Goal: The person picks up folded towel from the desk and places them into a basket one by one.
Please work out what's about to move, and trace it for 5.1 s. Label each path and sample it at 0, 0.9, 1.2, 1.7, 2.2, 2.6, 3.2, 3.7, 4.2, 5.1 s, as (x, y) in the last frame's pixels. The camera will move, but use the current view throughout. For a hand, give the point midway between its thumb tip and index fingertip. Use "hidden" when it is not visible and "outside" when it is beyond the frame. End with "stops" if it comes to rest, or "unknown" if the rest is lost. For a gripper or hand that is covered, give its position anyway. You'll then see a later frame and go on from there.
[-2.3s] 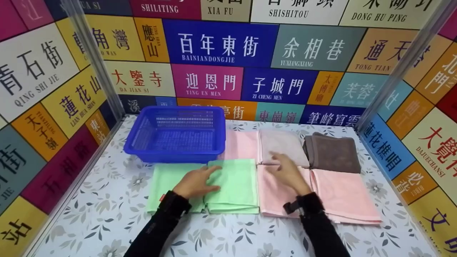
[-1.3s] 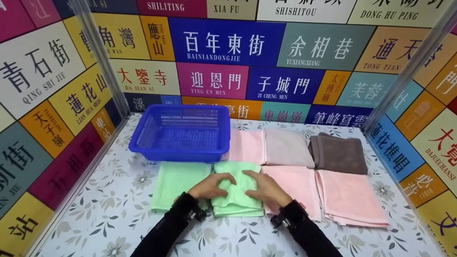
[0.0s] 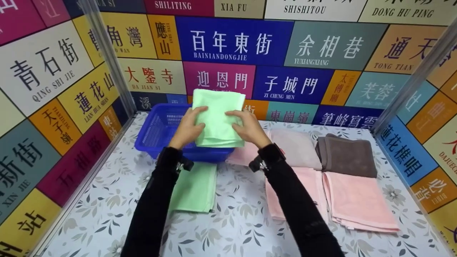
folded green towel: (218, 119) (206, 135) stops
folded green towel: (194, 187) (194, 187) (194, 187) (194, 187) (194, 187) (189, 182) (218, 192) (223, 191) (228, 189) (230, 191)
left hand: (211, 113) (196, 143) (197, 142) (203, 125) (185, 165) (184, 166) (219, 170) (216, 184) (220, 183) (222, 185)
right hand: (234, 116) (224, 139) (225, 141) (224, 128) (234, 128) (235, 129) (235, 128) (235, 129) (250, 148) (244, 182)

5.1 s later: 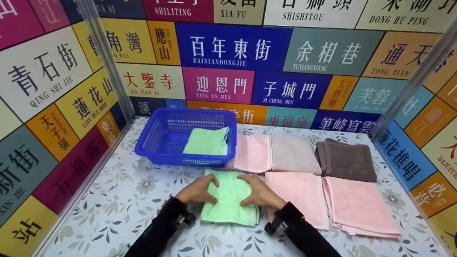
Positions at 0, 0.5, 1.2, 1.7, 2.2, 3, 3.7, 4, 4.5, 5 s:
folded green towel: (231, 198) (230, 193) (227, 165) (211, 131) (208, 132) stops
small folded pink towel: (251, 153) (251, 153) (251, 153) (251, 153) (251, 153) (251, 153) (248, 149) (245, 158) (243, 178) (244, 185)
left hand: (222, 191) (221, 187) (218, 160) (202, 127) (198, 132) (203, 134) (214, 149) stops
right hand: (244, 188) (244, 184) (244, 157) (230, 126) (225, 130) (222, 131) (244, 145) (241, 153) (238, 171) (242, 179)

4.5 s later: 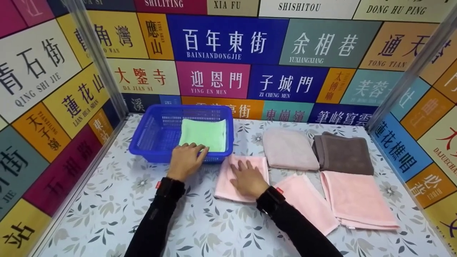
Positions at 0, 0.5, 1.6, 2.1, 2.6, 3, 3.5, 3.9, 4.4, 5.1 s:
small folded pink towel: (241, 178) (242, 185) (245, 187) (251, 176) (243, 157) (225, 137) (207, 126) (203, 129) stops
left hand: (211, 145) (213, 143) (238, 184) (240, 175) (230, 155) (213, 141) (195, 126) (193, 127) (194, 137) (202, 139)
right hand: (235, 167) (239, 175) (259, 179) (263, 167) (256, 151) (238, 133) (221, 122) (219, 123) (222, 135) (218, 130)

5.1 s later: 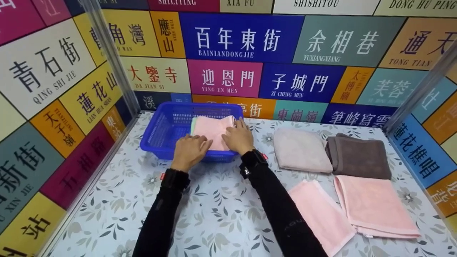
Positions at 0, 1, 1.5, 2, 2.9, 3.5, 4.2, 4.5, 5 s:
folded pink towel: (320, 214) (308, 222) (296, 211) (292, 209) (259, 205) (257, 204) stops
left hand: (212, 138) (216, 140) (216, 140) (217, 140) (216, 139) (240, 174) (246, 180) stops
right hand: (229, 129) (299, 197) (295, 187) (304, 186) (276, 186) stops

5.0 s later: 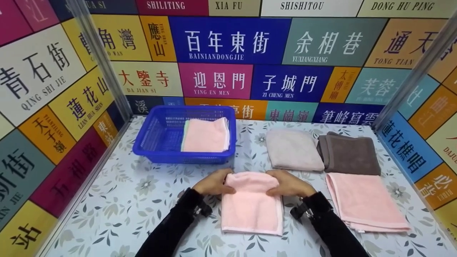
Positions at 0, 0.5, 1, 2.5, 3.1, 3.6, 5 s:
folded pink towel: (251, 201) (255, 187) (254, 168) (249, 150) (243, 148) (219, 129) (206, 132)
left hand: (239, 182) (243, 165) (234, 147) (238, 143) (232, 142) (204, 124) (201, 137)
right hand: (269, 185) (278, 174) (279, 154) (278, 148) (265, 147) (239, 126) (225, 133)

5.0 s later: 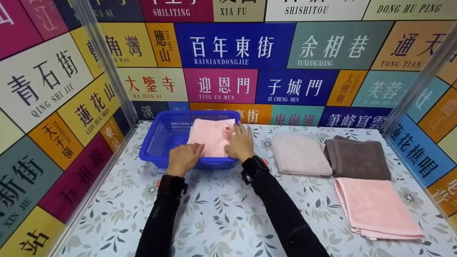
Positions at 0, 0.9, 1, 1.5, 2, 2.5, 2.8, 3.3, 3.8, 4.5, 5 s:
folded pink towel: (212, 137) (245, 138) stops
blue plastic basket: (190, 138) (190, 138) (193, 139) (196, 139) (219, 138) (226, 139) (228, 139) stops
folded light gray towel: (301, 155) (301, 155) (301, 155) (301, 155) (301, 155) (301, 155) (301, 155) (305, 153) (305, 157) (309, 189) (315, 200)
left hand: (207, 142) (170, 133) (160, 135) (157, 138) (177, 139) (184, 139) (186, 139) stops
right hand: (231, 137) (259, 138) (271, 142) (298, 155) (298, 155) unknown

